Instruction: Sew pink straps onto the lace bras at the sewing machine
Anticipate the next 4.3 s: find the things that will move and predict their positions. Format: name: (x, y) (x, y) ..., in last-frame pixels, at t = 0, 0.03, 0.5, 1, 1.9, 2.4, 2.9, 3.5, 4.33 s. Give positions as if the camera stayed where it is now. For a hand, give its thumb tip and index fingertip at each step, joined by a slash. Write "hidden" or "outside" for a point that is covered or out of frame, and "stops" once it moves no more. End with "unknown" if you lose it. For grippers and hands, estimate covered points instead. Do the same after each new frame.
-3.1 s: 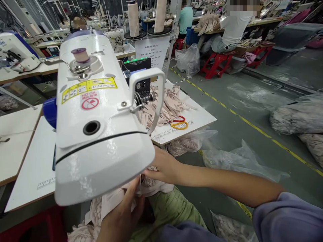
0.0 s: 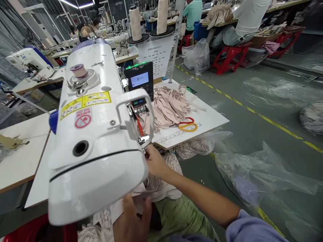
pale pink lace bra: (146, 188) (146, 189) (152, 215) (165, 227) (145, 228) (149, 212) (137, 224) (138, 223) (133, 225)
red and yellow scissors: (185, 124) (185, 124) (185, 124) (185, 124) (185, 124) (181, 124) (202, 168) (168, 215) (164, 218)
left hand: (142, 197)/(123, 180) (142, 197)/(120, 182) (178, 238)/(158, 214) outside/(171, 241) (144, 219)/(151, 231) (141, 212)/(144, 219) (134, 211)/(142, 211) (137, 212)/(142, 222) (135, 211)/(138, 223)
right hand: (137, 155)/(135, 145) (138, 155)/(137, 144) (161, 207)/(156, 201) (163, 220)/(163, 224) (149, 223)/(143, 218) (187, 126)/(180, 120) (201, 174)/(196, 166) (173, 226)/(165, 213) (165, 231)/(158, 214)

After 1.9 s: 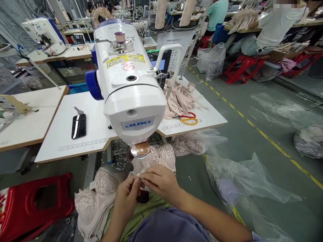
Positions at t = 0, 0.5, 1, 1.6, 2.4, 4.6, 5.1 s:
pale pink lace bra: (140, 182) (144, 175) (134, 180) (135, 180) (130, 181) (143, 161) (147, 161)
red and yellow scissors: (186, 118) (184, 116) (195, 152) (160, 181) (156, 182) (180, 115) (180, 115)
left hand: (141, 176)/(144, 186) (138, 172)/(139, 180) (133, 169)/(138, 173) (135, 172)/(138, 180) (133, 171)/(134, 181) (146, 171)/(141, 150) (146, 169)/(140, 147)
right hand: (144, 179)/(140, 176) (189, 117)/(184, 111) (193, 154)/(190, 149) (162, 187)/(157, 178) (155, 188)/(151, 178) (145, 132)/(143, 131) unknown

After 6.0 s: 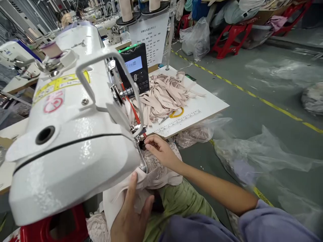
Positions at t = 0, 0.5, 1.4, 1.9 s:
pale pink lace bra: (143, 180) (146, 178) (147, 200) (176, 218)
left hand: (143, 197)/(134, 175) (148, 192)/(137, 171) (169, 210)/(145, 189) (162, 233)/(162, 209)
right hand: (147, 145)/(145, 144) (146, 149)/(145, 150) (155, 180)/(153, 175) (171, 210)/(174, 211)

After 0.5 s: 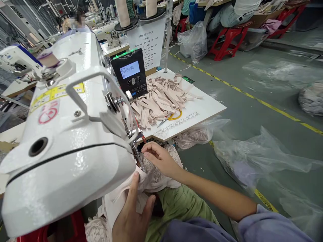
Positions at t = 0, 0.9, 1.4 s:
pale pink lace bra: (144, 182) (145, 204) (174, 224)
left hand: (146, 196)/(136, 174) (168, 214)/(143, 193) (159, 239)/(160, 214)
right hand: (145, 152)/(143, 153) (153, 184)/(151, 179) (169, 215)/(173, 216)

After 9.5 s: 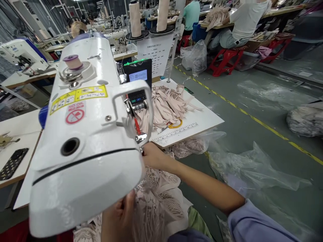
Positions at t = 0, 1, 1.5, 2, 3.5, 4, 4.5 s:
pale pink lace bra: (157, 202) (152, 200) (162, 202) (161, 196) (153, 200) (150, 199) (221, 237)
left hand: (132, 190)/(134, 179) (128, 191)/(125, 184) (151, 197)/(142, 178) (147, 191)/(141, 175) (114, 188)/(114, 180) (121, 186)/(123, 176) outside

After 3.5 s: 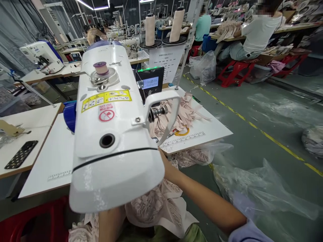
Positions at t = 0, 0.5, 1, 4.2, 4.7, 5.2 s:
pale pink lace bra: (155, 206) (153, 204) outside hidden (166, 235) (166, 232)
left hand: (117, 188)/(118, 181) (125, 187)/(127, 177) outside unknown

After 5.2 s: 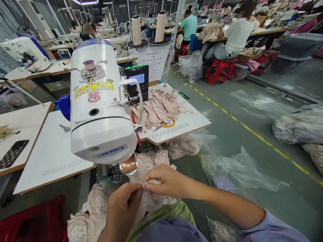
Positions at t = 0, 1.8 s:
pale pink lace bra: (150, 198) (147, 183)
left hand: (140, 189)/(143, 190) (131, 177)/(128, 167)
right hand: (149, 187)/(145, 191) (133, 167)/(128, 163)

